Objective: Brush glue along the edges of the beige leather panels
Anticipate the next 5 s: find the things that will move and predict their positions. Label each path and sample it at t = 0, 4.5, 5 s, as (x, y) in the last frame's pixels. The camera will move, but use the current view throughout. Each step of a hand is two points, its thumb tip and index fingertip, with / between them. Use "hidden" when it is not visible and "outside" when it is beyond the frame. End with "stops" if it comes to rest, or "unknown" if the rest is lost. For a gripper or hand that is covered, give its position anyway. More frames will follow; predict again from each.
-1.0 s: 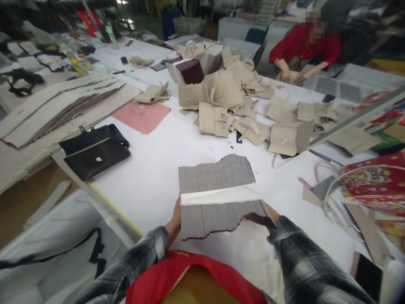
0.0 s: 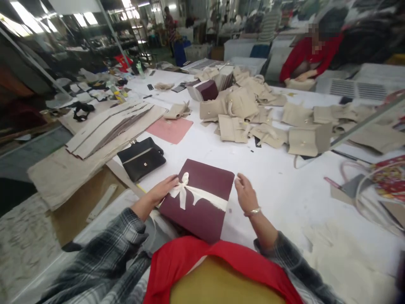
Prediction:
stack of burgundy leather panels: (197, 201) hidden (211, 186)

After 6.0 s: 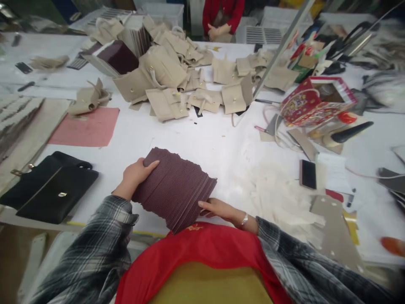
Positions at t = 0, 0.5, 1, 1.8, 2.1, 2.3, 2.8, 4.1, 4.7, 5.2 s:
right hand: (200, 203)/(197, 206) (213, 193)/(215, 178) (214, 191)/(215, 177) (215, 188)/(215, 181) (212, 190)/(211, 178) (214, 189)/(214, 180) (212, 188)/(212, 179) (208, 184)/(206, 173) (208, 179)/(206, 174) (206, 179)/(203, 173)

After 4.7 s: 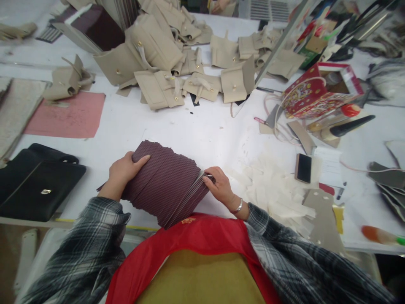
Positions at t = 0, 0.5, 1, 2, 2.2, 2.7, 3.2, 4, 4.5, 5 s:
right hand: (205, 178)/(203, 172) (203, 178)/(201, 171) (200, 176)/(196, 167) (198, 169)/(194, 163) (197, 170)/(192, 163) (196, 168)/(191, 160) (196, 165)/(192, 159) (193, 165)/(187, 159) (191, 162)/(184, 157) (188, 162)/(182, 157)

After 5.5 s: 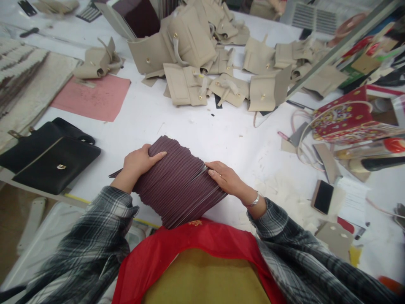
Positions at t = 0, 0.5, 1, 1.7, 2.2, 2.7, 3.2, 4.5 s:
right hand: (211, 172)/(204, 166) (207, 170)/(201, 162) (205, 168)/(199, 161) (201, 166)/(195, 159) (202, 167)/(197, 161) (199, 166)/(194, 159) (197, 165)/(193, 159) (191, 164)/(189, 156)

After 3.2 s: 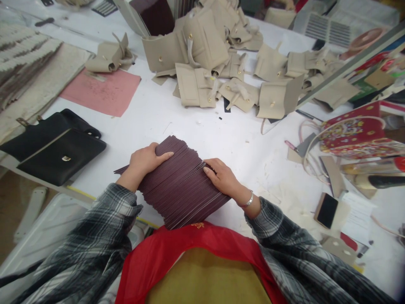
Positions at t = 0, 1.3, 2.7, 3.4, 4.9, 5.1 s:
left hand: (172, 153)/(158, 148) (171, 152)/(157, 147) (182, 159)/(167, 136) unknown
right hand: (206, 169)/(201, 162) (201, 168)/(198, 159) (197, 163)/(195, 158) (196, 161)/(191, 152) (195, 153)/(191, 147) (195, 154)/(189, 149)

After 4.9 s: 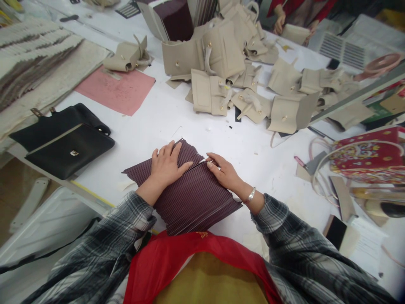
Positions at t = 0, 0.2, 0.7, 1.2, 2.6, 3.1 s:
right hand: (209, 164)/(204, 157) (208, 165)/(202, 159) (206, 161)/(201, 155) (203, 162)/(200, 156) (198, 158)/(196, 155) (197, 158)/(194, 151)

